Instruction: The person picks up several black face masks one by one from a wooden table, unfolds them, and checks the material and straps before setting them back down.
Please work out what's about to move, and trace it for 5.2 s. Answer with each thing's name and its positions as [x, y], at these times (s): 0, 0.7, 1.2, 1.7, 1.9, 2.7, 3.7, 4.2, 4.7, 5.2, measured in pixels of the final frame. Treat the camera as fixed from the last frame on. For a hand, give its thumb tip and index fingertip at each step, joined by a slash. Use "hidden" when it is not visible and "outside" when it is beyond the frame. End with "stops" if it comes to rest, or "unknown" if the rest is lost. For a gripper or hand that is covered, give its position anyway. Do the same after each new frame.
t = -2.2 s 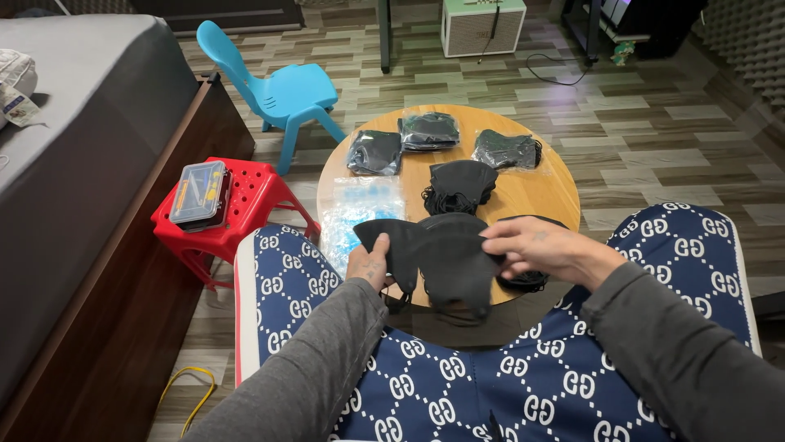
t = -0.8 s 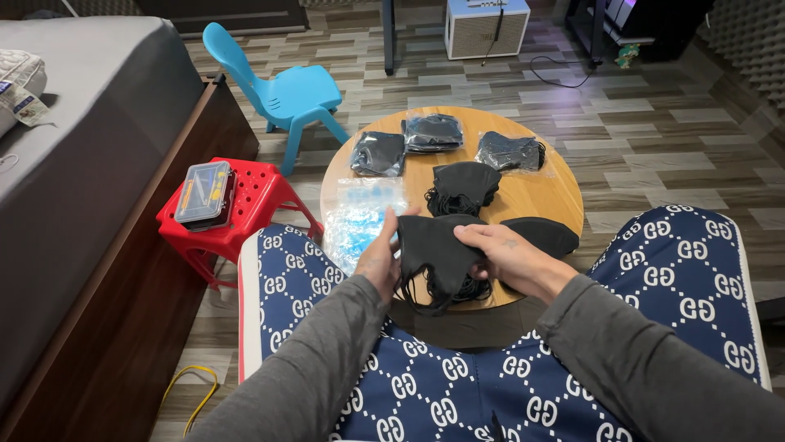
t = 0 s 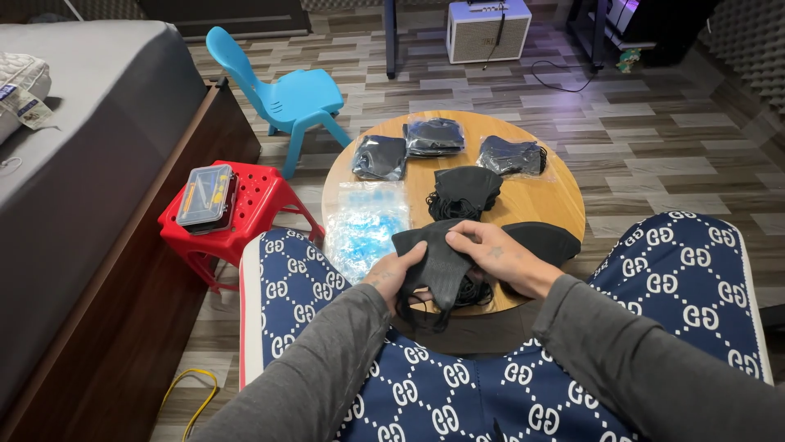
stack of black face masks: [434, 260] [407, 258] [409, 259] [411, 258] [404, 257] [420, 258] [440, 255] [440, 255] [414, 259] [410, 258]
black face mask: hidden [460, 246] [460, 246] [464, 256] [468, 253] [439, 256] [441, 255] hidden hidden hidden
left hand: [425, 239]/[420, 254] [396, 243]/[388, 254] [399, 243]/[390, 254] [398, 239]/[388, 250] [394, 237]/[385, 248] [417, 237]/[412, 249] [401, 210]/[418, 214] [397, 209]/[418, 216] [409, 242]/[401, 255] [405, 239]/[396, 252]
right hand: [452, 237]/[445, 246] [470, 276]/[468, 251] [472, 275]/[472, 262] [489, 247]/[491, 241] [501, 242]/[496, 230] [466, 246]/[468, 243] [464, 235]/[457, 250] [459, 233]/[451, 250] [463, 242]/[466, 245] [467, 278]/[466, 258]

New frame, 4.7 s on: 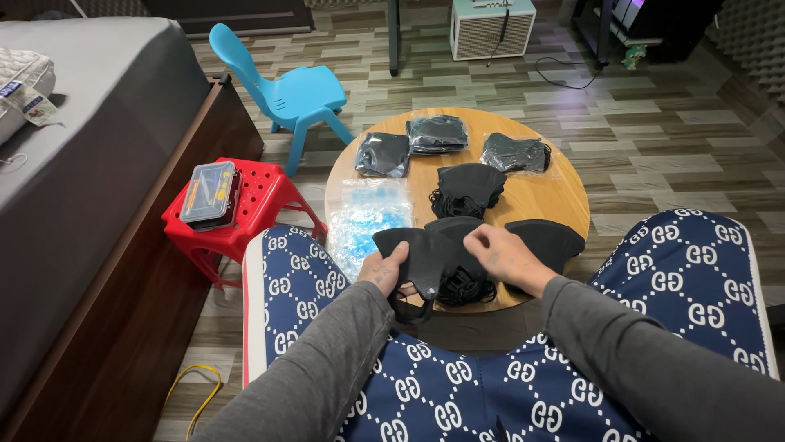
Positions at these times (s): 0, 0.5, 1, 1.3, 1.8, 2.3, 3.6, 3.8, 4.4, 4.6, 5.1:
stack of black face masks: [416, 257] [412, 256] [411, 256] [411, 255] [402, 246] [420, 256] [440, 253] [440, 253] [439, 255] [439, 260] [414, 258]
black face mask: [457, 239] [457, 239] [457, 239] [460, 253] [481, 248] [440, 255] [442, 254] hidden hidden hidden hidden
left hand: [411, 240]/[403, 253] [407, 237]/[398, 250] [406, 239]/[395, 250] [407, 239]/[395, 250] [395, 232]/[387, 244] [422, 242]/[414, 250] [396, 208]/[417, 210] [394, 209]/[418, 207] [404, 211]/[424, 224] [428, 235]/[416, 249] [403, 238]/[394, 251]
right hand: [465, 240]/[468, 243] [469, 276]/[468, 256] [475, 275]/[471, 262] [482, 261]/[485, 253] [520, 231]/[519, 224] [460, 239]/[464, 238] [456, 226]/[451, 244] [458, 226]/[448, 243] [450, 227]/[447, 248] [448, 231]/[448, 247] [471, 263]/[473, 245]

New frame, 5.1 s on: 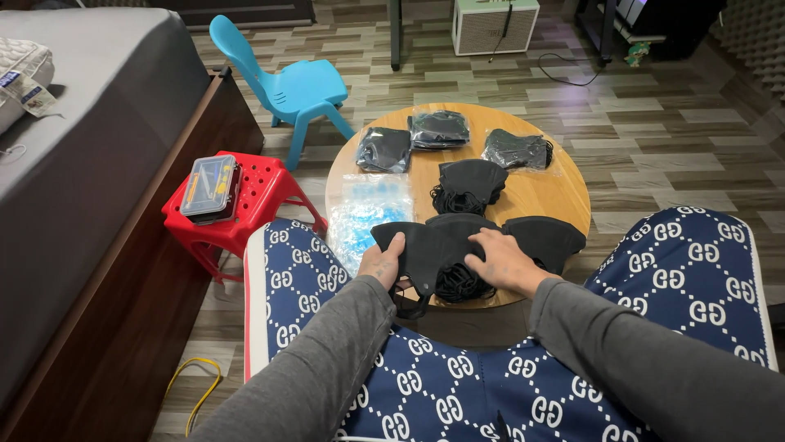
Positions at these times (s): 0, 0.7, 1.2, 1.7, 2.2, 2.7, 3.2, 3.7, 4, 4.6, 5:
stack of black face masks: [413, 252] [413, 251] [414, 251] [412, 249] [402, 239] [419, 246] [430, 250] [441, 247] [441, 248] [438, 254] [411, 248]
black face mask: [459, 237] [459, 237] [461, 241] [464, 251] [477, 253] [436, 245] [438, 248] [443, 247] hidden hidden hidden
left hand: [403, 231]/[394, 244] [409, 229]/[398, 241] [411, 229]/[398, 241] [406, 229]/[396, 241] [395, 220]/[387, 232] [424, 229]/[411, 236] [402, 187]/[411, 223] [407, 204]/[417, 219] [396, 207]/[412, 206] [440, 235]/[426, 249] [408, 233]/[396, 246]
right hand: [470, 257]/[472, 239] [475, 260]/[478, 256] [474, 258]/[479, 258] [489, 245]/[494, 239] [504, 234]/[500, 232] [459, 235]/[465, 232] [458, 237]/[467, 231] [460, 224]/[457, 243] [461, 226]/[451, 244] [456, 229]/[451, 237] [472, 256]/[475, 240]

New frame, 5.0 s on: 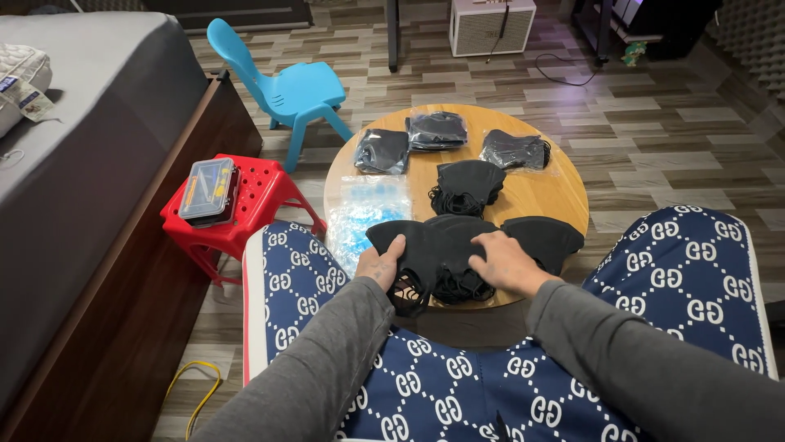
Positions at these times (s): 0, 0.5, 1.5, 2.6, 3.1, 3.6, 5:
stack of black face masks: [411, 250] [409, 251] [404, 244] [425, 252] [437, 256] [445, 253] [408, 249]
black face mask: [459, 239] [459, 239] [484, 242] [442, 250] [445, 254] [446, 253] hidden
left hand: [408, 235]/[396, 248] [409, 237]/[397, 250] [406, 229]/[393, 243] [435, 241]/[423, 245] [433, 227]/[423, 245] [402, 213]/[416, 210] [408, 234]/[394, 246]
right hand: [473, 258]/[475, 242] [467, 277]/[467, 260] [515, 218]/[511, 212] [459, 231]/[463, 234] [461, 227]/[467, 226] [460, 221]/[464, 245] [466, 269]/[465, 250]

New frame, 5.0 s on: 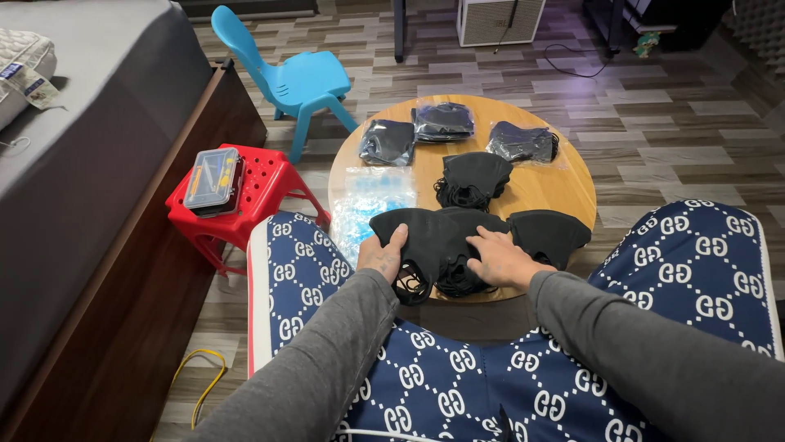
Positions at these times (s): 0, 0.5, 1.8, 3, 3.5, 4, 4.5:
stack of black face masks: [413, 238] [414, 238] [422, 237] [449, 243] [450, 238] [449, 243] [418, 237]
black face mask: [464, 232] [464, 232] [446, 243] [452, 243] hidden hidden hidden
left hand: [414, 223]/[400, 234] [417, 222]/[398, 233] [420, 229]/[415, 230] [429, 209]/[428, 226] [404, 194]/[422, 193] [445, 226]/[437, 236] [422, 223]/[405, 233]
right hand: [472, 260]/[471, 240] [480, 261]/[481, 250] [473, 226]/[475, 222] [464, 208]/[464, 230] [473, 208]/[466, 234] [466, 213]/[462, 231] [477, 255]/[475, 235]

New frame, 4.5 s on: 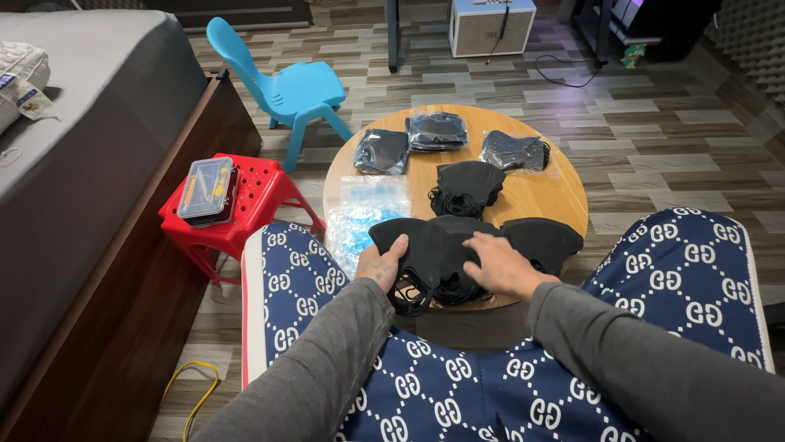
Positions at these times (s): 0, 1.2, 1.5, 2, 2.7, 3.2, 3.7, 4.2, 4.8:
stack of black face masks: [411, 248] [412, 249] [411, 249] [405, 242] [425, 251] [435, 253] [444, 251] [446, 257] [461, 259]
black face mask: [457, 243] [464, 249] [463, 255] [478, 256] [443, 251] [444, 253] [445, 251] hidden hidden
left hand: [415, 234]/[398, 244] [418, 235]/[397, 244] [418, 234]/[396, 244] [407, 228]/[393, 239] [424, 244]/[414, 239] [432, 219]/[423, 239] [398, 207]/[416, 205] [404, 215]/[423, 222] [437, 240]/[430, 242]
right hand: [470, 264]/[467, 245] [485, 265]/[488, 261] [494, 242]/[490, 232] [506, 241]/[497, 233] [465, 236]/[469, 238] [462, 236]/[471, 231] [463, 227]/[455, 248] [464, 235]/[459, 254] [463, 247]/[471, 249]

